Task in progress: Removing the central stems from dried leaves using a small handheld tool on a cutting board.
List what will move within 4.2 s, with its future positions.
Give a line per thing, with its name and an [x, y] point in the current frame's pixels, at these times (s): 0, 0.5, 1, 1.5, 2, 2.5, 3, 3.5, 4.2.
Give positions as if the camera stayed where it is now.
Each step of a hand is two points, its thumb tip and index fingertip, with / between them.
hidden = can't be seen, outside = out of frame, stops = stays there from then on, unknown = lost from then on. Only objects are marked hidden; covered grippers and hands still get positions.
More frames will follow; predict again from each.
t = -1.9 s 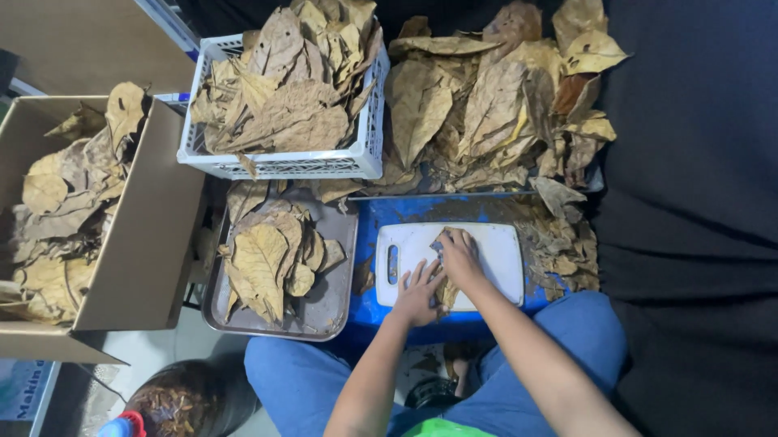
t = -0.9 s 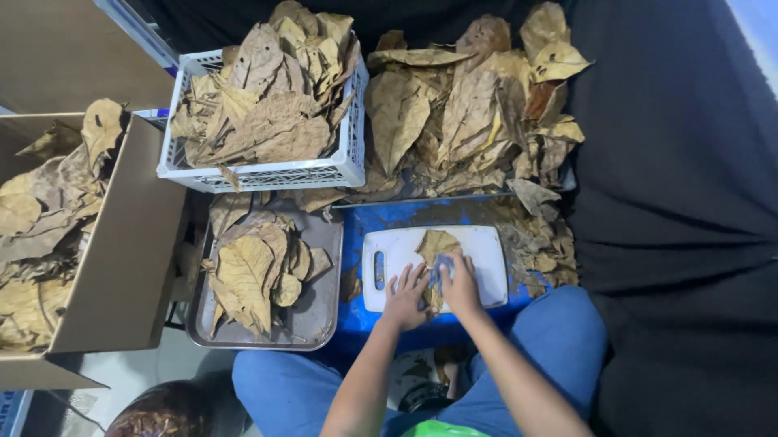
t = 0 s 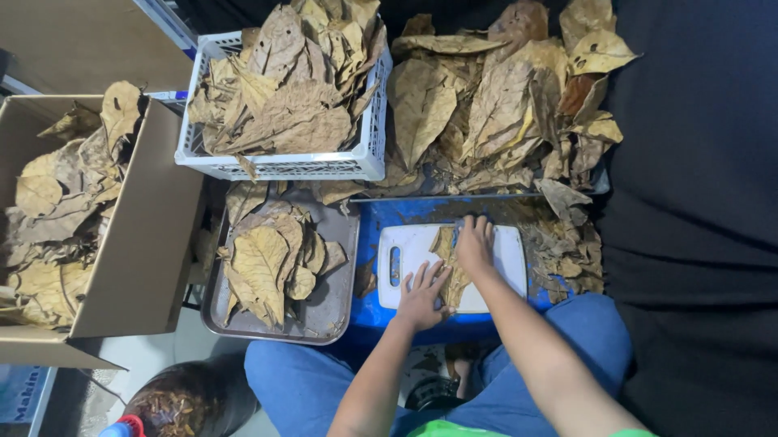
crumpled blue cloth: [461, 231] [462, 259] [453, 287] [464, 238] [481, 228] [500, 238] [500, 238] [489, 233] [449, 288]
left hand: [454, 310]/[450, 268] [455, 309]/[448, 268] [454, 310]/[443, 259] [463, 310]/[440, 259] [457, 312]/[435, 257] [459, 304]/[423, 267] [438, 297]/[445, 272] [453, 314]/[454, 286] [443, 311]/[436, 270]
right hand: [460, 229]/[466, 221] [463, 257]/[465, 249] [454, 282]/[464, 278] [465, 236]/[475, 228] [470, 236]/[467, 223] [445, 252]/[442, 250] [468, 248]/[458, 246] [498, 257]/[488, 233] [452, 307]/[446, 282]

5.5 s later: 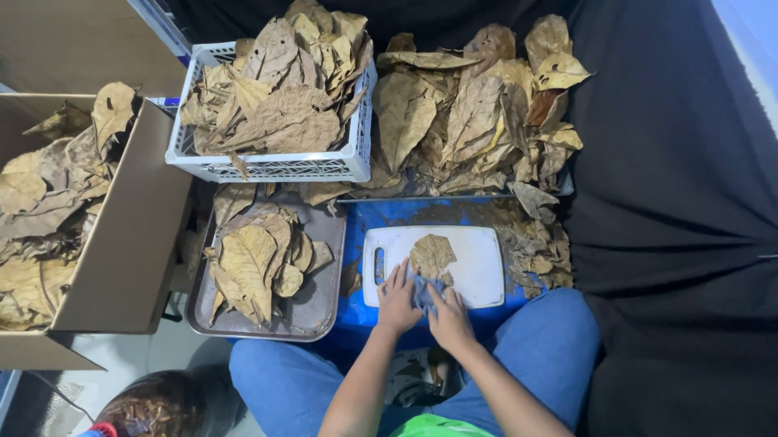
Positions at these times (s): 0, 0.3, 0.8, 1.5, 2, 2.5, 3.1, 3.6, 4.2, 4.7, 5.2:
crumpled blue cloth: [427, 291] [421, 285] [423, 241] [423, 282] [420, 277] [418, 240] [420, 278] [415, 278] [417, 240] [425, 285] [425, 273]
dried leaf with small holes: [432, 262] [431, 259] [424, 277] [437, 256] [436, 255] [427, 277] [437, 253] [437, 255] [429, 271] [439, 254] [438, 249]
left hand: [417, 309]/[418, 266] [425, 307]/[408, 260] [431, 306]/[408, 260] [423, 307]/[418, 289] [423, 303]/[408, 265] [429, 304]/[408, 264] [419, 301]/[415, 281] [420, 301]/[403, 259] [425, 301]/[412, 262] [422, 299]/[418, 279] [425, 302]/[416, 269]
right hand: [431, 313]/[427, 287] [432, 304]/[430, 273] [430, 253]/[428, 236] [431, 299]/[429, 272] [428, 289]/[423, 267] [424, 251]/[422, 232] [423, 285]/[423, 267] [421, 292]/[419, 264] [421, 257]/[419, 231] [429, 297]/[427, 277] [432, 293]/[433, 260]

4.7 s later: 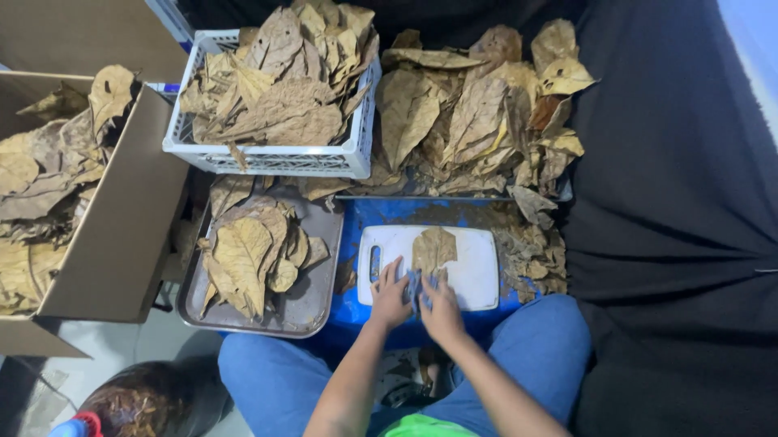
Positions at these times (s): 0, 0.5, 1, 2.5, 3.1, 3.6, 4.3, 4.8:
crumpled blue cloth: [419, 286] [419, 274] [427, 238] [430, 236] [421, 294] [417, 280] [420, 235] [419, 296]
dried leaf with small holes: [434, 256] [432, 251] [424, 275] [422, 266] [429, 256] [426, 254] [424, 274] [426, 258]
left hand: [415, 301]/[412, 280] [418, 303]/[410, 270] [422, 305]/[416, 270] [427, 307]/[416, 264] [417, 298]/[416, 264] [422, 305]/[411, 261] [431, 307]/[412, 261] [417, 300]/[406, 258]
right hand: [423, 298]/[422, 278] [425, 295]/[428, 261] [432, 246]/[434, 229] [432, 250]/[435, 225] [426, 296]/[427, 285] [422, 290]/[425, 270] [423, 236]/[429, 230] [422, 300]/[426, 289]

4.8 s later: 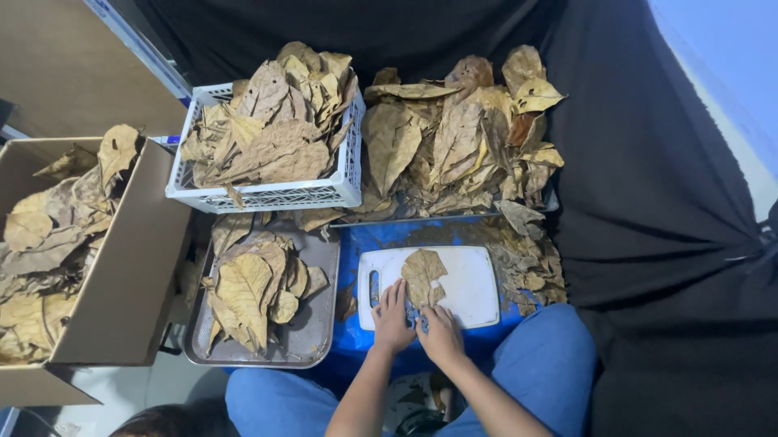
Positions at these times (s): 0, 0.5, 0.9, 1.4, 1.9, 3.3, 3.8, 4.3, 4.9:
crumpled blue cloth: [417, 318] [419, 276] [422, 257] [459, 268] stops
dried leaf with small holes: [423, 280] [425, 295] [422, 298] [424, 286] [426, 287] [251, 289] stops
split tan dried leaf: [393, 143] [393, 143] [393, 143] [393, 143] [393, 143] [393, 143] [396, 140] [424, 202] [427, 274]
left hand: [416, 322]/[402, 281] [428, 329]/[401, 282] [429, 331]/[402, 285] [410, 311]/[407, 285] [403, 320]/[401, 286] [420, 310]/[411, 298] [417, 308]/[413, 283] [416, 312]/[412, 287] [408, 316]/[410, 284]
right hand: [420, 321]/[424, 311] [421, 273]/[427, 265] [426, 255]/[430, 252] [445, 328]/[435, 296] [428, 329]/[421, 312] [368, 252]/[357, 240] [393, 194]/[384, 192] [428, 259]/[414, 248] [436, 335]/[415, 318]

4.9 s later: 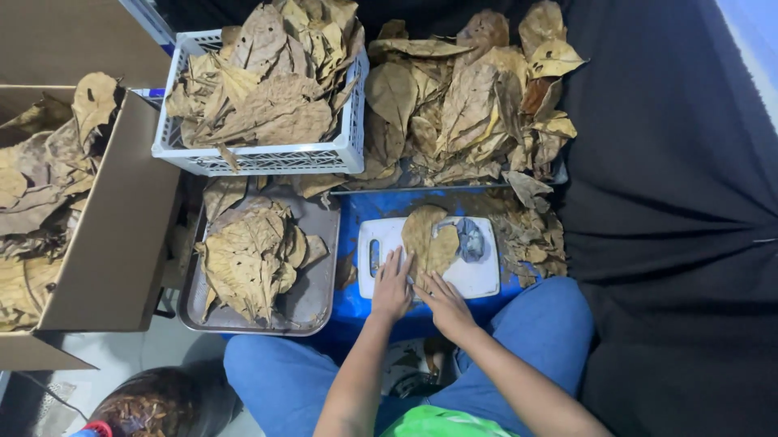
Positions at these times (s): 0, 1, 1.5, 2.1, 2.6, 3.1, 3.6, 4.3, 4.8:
crumpled blue cloth: [469, 239] [446, 268] [441, 272] [422, 281] [439, 263] [443, 239] [434, 278] [439, 259] [447, 234]
left hand: [408, 284]/[410, 252] [428, 289]/[420, 263] [428, 290]/[420, 262] [419, 301]/[417, 258] [430, 292]/[415, 254] [431, 291]/[414, 254] [418, 291]/[414, 254] [431, 294]/[413, 253] [432, 292]/[414, 253]
right hand: [435, 303]/[415, 286] [454, 270]/[451, 268] [441, 273]/[438, 273] [427, 298]/[415, 280] [447, 280]/[438, 255] [453, 256]/[450, 227] [438, 300]/[423, 271] [445, 274]/[439, 244] [453, 250]/[447, 223]

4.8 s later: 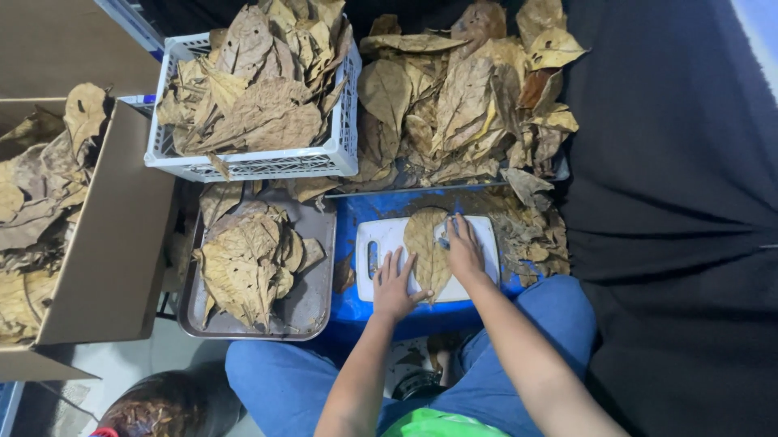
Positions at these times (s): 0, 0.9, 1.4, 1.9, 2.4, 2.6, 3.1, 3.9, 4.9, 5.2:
crumpled blue cloth: [449, 231] [430, 267] [448, 234] [439, 274] [437, 266] [444, 247] [451, 235] [417, 271] [413, 244] [419, 284]
right hand: [455, 247]/[449, 220] [432, 290]/[429, 253] [456, 254]/[453, 222] [442, 292]/[431, 269] [439, 286]/[437, 253] [449, 263]/[444, 234] [450, 248]/[452, 220] [416, 289]/[409, 264] [419, 259]/[405, 239] [431, 296]/[415, 269]

